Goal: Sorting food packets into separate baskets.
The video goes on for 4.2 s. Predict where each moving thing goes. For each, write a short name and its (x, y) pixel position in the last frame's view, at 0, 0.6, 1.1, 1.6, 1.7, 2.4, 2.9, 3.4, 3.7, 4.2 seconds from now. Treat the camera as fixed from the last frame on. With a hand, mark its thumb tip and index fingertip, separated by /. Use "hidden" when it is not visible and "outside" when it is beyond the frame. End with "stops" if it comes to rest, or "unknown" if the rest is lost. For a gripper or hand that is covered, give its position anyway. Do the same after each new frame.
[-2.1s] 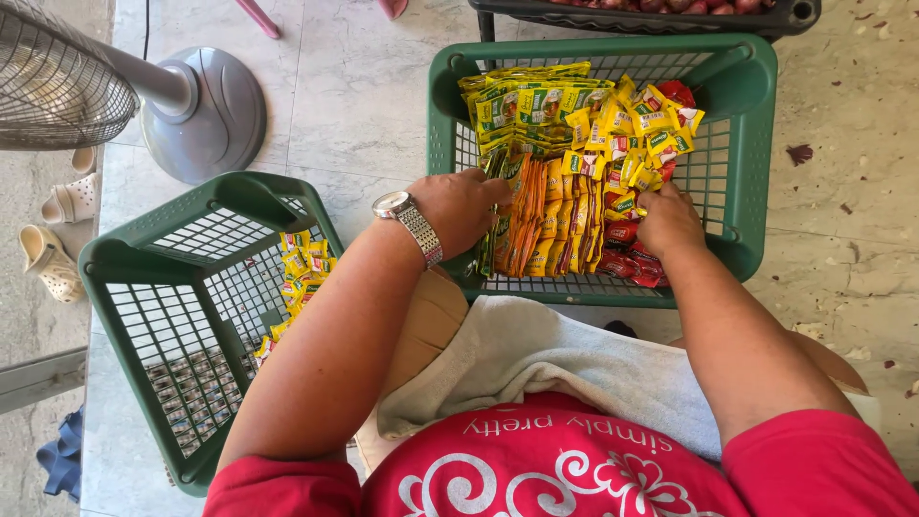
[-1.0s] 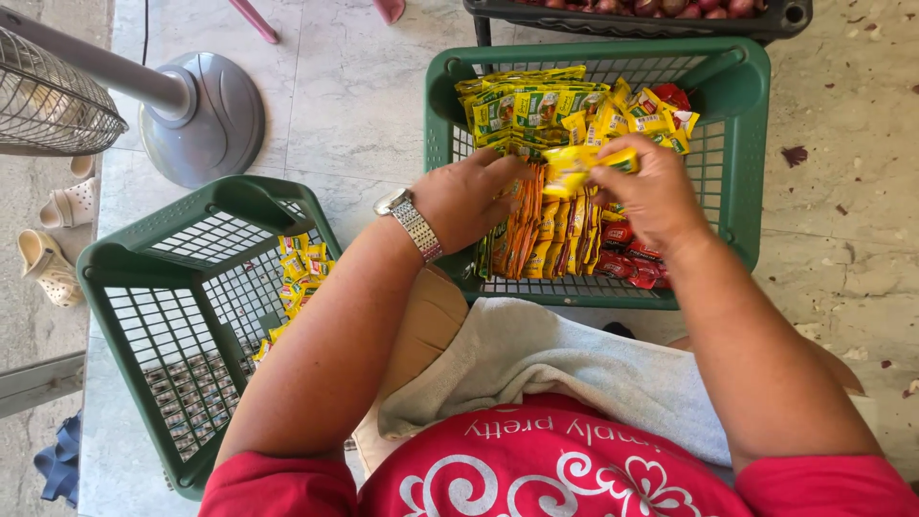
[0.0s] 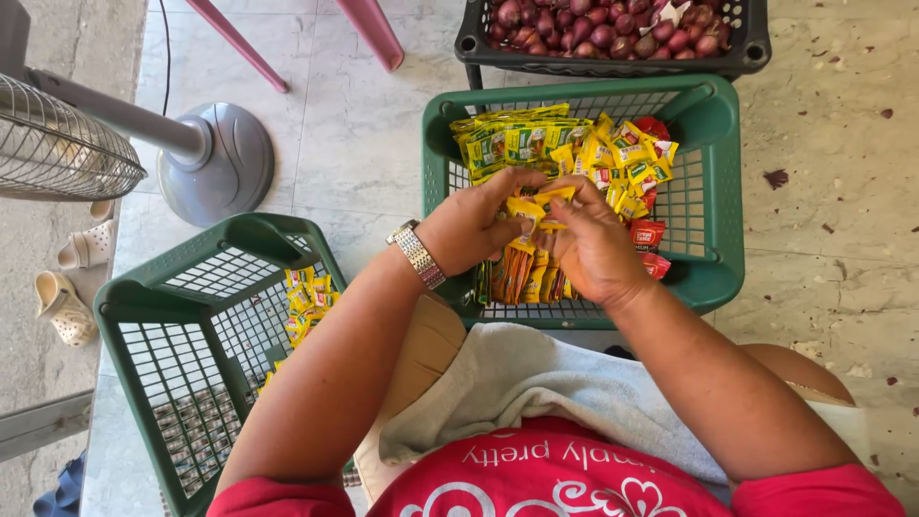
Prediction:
bunch of small yellow packets: (537, 207) (373, 213) (285, 363) (313, 327) hidden hidden hidden hidden hidden hidden
bunch of small yellow packets: hidden hidden (623, 223) (623, 223) (623, 223) (615, 219) (603, 226) (602, 226) (603, 226) (592, 204)
left hand: (529, 224)/(535, 190) (374, 221)/(371, 202) (287, 359)/(277, 340) (310, 342)/(312, 319) (317, 310)/(319, 286) (503, 215)/(523, 188) (503, 235)/(519, 218) (491, 239)/(516, 216) (490, 235)/(514, 217) (496, 224)/(518, 207)
right hand: (561, 203)/(552, 192) (575, 194)/(575, 190) (515, 245)/(506, 223) (522, 245)/(510, 235) (516, 248)/(511, 237) (610, 234)/(614, 214) (597, 239)/(605, 220) (594, 243)/(605, 222) (596, 244)/(596, 233) (607, 192)/(611, 189)

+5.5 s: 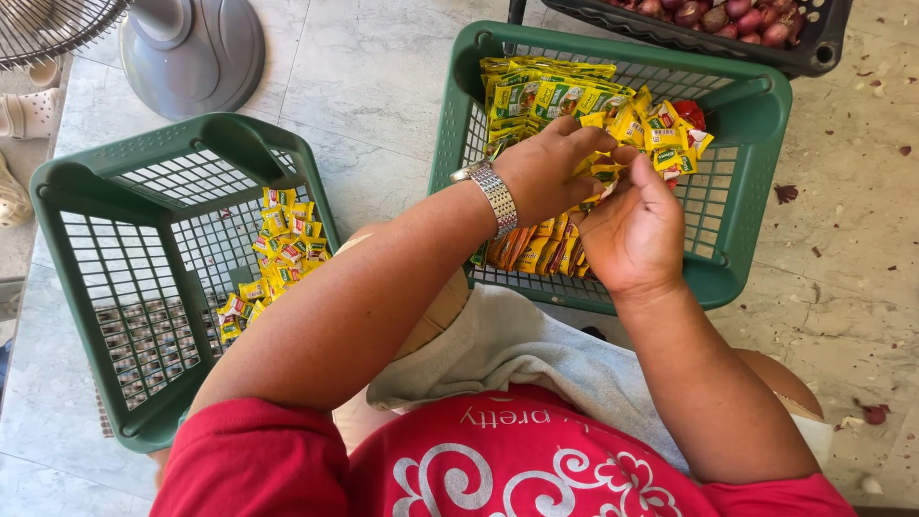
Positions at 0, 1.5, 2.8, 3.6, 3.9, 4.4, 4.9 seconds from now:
bunch of small yellow packets: (603, 178) (389, 197) (265, 311) hidden hidden hidden hidden
bunch of small yellow packets: hidden hidden (652, 177) (664, 180) (671, 178) (665, 180) (678, 178)
left hand: (599, 192)/(610, 143) (411, 203)/(412, 149) (274, 320)/(273, 299) (320, 323)/(322, 296) (329, 297)/(328, 281) (471, 124)/(489, 86) (542, 181)/(560, 159)
right hand: (647, 158)/(622, 150) (615, 185)/(614, 174) (723, 158)/(728, 152) (654, 193)/(675, 166) (659, 190)/(679, 166) (648, 198)/(671, 169) (672, 183)/(689, 168)

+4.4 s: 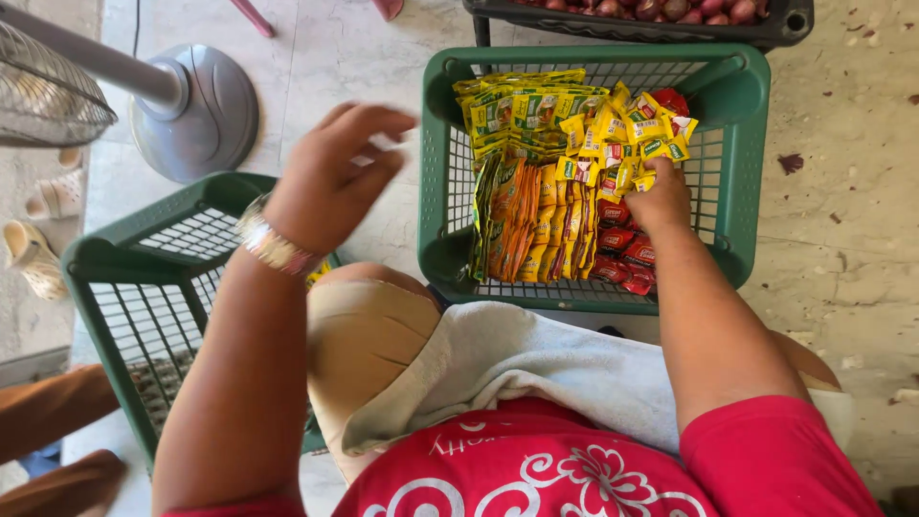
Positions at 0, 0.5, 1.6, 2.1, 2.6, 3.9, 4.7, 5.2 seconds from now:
bunch of small yellow packets: (640, 178) (648, 176) (616, 177) (610, 189) (631, 180) (524, 183) (264, 287) (225, 355)
left hand: (401, 160)/(412, 123) (492, 201)/(507, 177) (469, 208)/(483, 191) (469, 208)/(482, 192) (470, 211)/(483, 192) (495, 185)/(492, 155) (285, 330)/(282, 325) (285, 318)/(293, 300)
right hand: (630, 197)/(649, 166) (648, 180)/(662, 164) (598, 201)/(627, 166) (606, 216)/(610, 175) (636, 188)/(640, 170) (537, 195)/(554, 156) (328, 286)/(314, 252) (269, 342)/(239, 318)

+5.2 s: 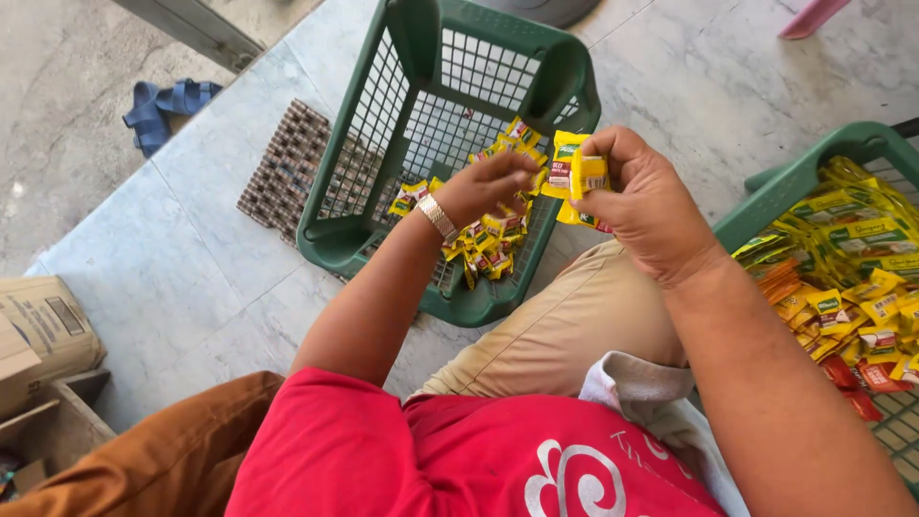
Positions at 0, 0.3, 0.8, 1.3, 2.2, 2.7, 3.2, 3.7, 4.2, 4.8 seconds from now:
bunch of small yellow packets: (579, 177) (566, 179) (594, 181) (587, 179) (561, 193) (526, 176) (491, 198) hidden hidden hidden
bunch of small yellow packets: hidden hidden hidden hidden hidden outside outside (914, 318) outside outside
left hand: (524, 182)/(534, 175) (534, 161)/(554, 152) (493, 186)/(496, 167) (546, 202)/(559, 184) (507, 221)/(516, 211) (512, 184)/(528, 162) (490, 208)/(501, 188) (634, 191)/(653, 188) (650, 181)/(669, 176) (638, 177)/(658, 171)
right hand: (578, 197)/(586, 157) (562, 200)/(561, 169) (581, 189)/(587, 154) (574, 187)/(578, 151) (550, 219)/(551, 193) (520, 201)/(535, 161) (716, 201)/(733, 196) (802, 309)/(842, 287) outside (849, 331)/(879, 345)

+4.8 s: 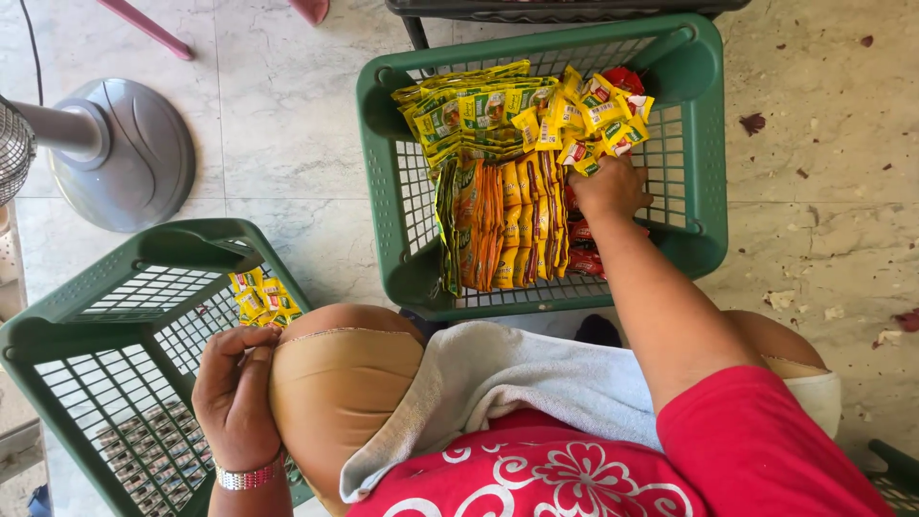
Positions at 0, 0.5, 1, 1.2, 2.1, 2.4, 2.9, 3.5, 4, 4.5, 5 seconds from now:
bunch of small yellow packets: (600, 152) (602, 153) (584, 153) (580, 155) (547, 202) (488, 265) (483, 275) (140, 425) (177, 396) (167, 399) (174, 402)
left hand: (259, 350)/(263, 334) (262, 352)/(265, 336) (260, 353)/(263, 337) (259, 356)/(263, 340) (441, 258)/(452, 223) (474, 255)/(474, 205) (429, 247)/(438, 203) (252, 359)/(243, 338) (231, 349)/(235, 319) (225, 357)/(220, 344) (244, 355)/(242, 338)
right hand: (570, 179)/(596, 163) (587, 180)/(599, 168) (577, 183)/(584, 154) (580, 185)/(581, 146) (549, 198)/(531, 172) (502, 235)/(478, 201) (501, 255)/(490, 213) (210, 336)/(206, 308) (237, 351)/(231, 324) (235, 348)/(232, 323) (242, 353)/(237, 323)

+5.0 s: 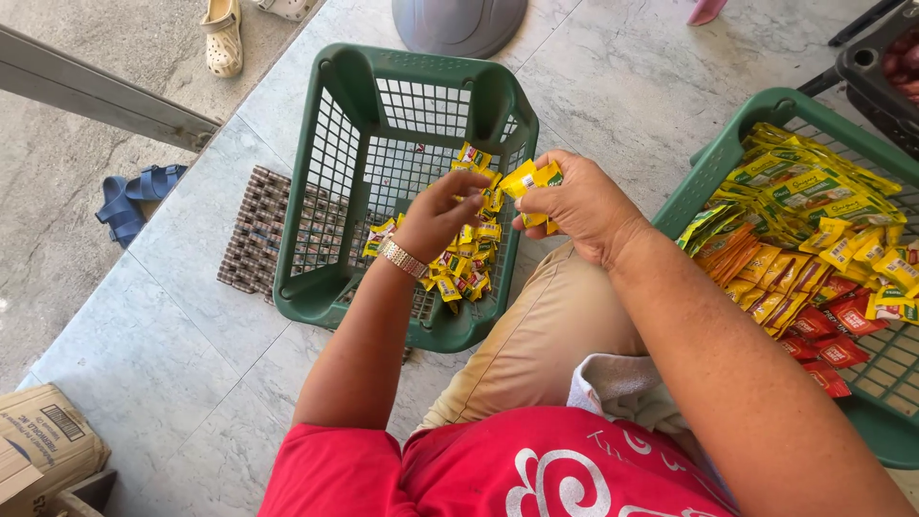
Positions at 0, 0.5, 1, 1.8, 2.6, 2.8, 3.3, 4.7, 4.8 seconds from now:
bunch of small yellow packets: (533, 190) (530, 196) (500, 196) (537, 183) hidden hidden hidden hidden hidden
left hand: (480, 199)/(485, 185) (485, 183)/(488, 171) (477, 201)/(488, 185) (475, 216)/(479, 199) (747, 250)/(787, 240) (757, 294)/(786, 286) (762, 278)/(790, 269) stops
right hand: (520, 197)/(525, 173) (517, 209)/(527, 184) (503, 207)/(491, 172) (525, 177)/(531, 152) (877, 312)/(917, 267) (888, 321)/(889, 258) (883, 307)/(884, 261) (873, 282)/(915, 245) (844, 292)/(903, 248)

